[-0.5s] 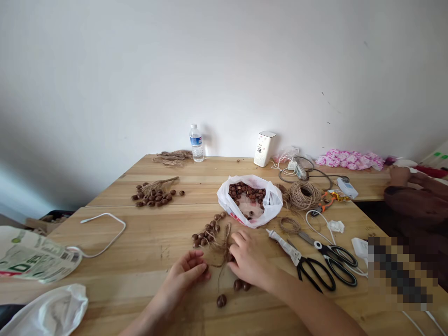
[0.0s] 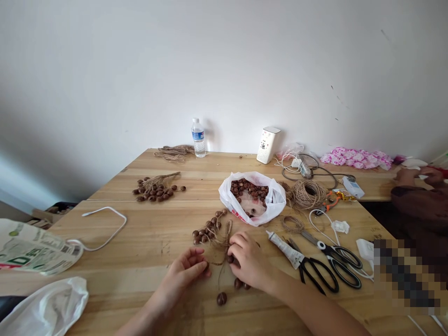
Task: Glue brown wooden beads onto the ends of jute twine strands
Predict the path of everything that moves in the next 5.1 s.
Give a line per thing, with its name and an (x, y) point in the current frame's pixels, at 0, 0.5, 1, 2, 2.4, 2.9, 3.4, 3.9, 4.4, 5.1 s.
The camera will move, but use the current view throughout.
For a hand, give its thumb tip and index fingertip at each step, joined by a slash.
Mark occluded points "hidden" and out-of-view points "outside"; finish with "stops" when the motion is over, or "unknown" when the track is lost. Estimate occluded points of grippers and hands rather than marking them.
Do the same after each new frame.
right hand: (233, 261)/(229, 258) (235, 260)/(228, 254) (230, 268)/(227, 268) (233, 269)/(230, 267) (226, 275)/(226, 263) (226, 268)/(227, 264) (228, 268)/(226, 262) (242, 282)/(240, 271) (257, 264)/(249, 265) (245, 266)/(249, 265)

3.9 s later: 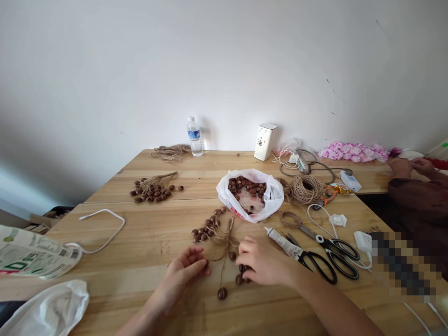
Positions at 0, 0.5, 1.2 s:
right hand: (242, 277)/(240, 267) (256, 260)/(249, 261) (245, 262)/(249, 261)

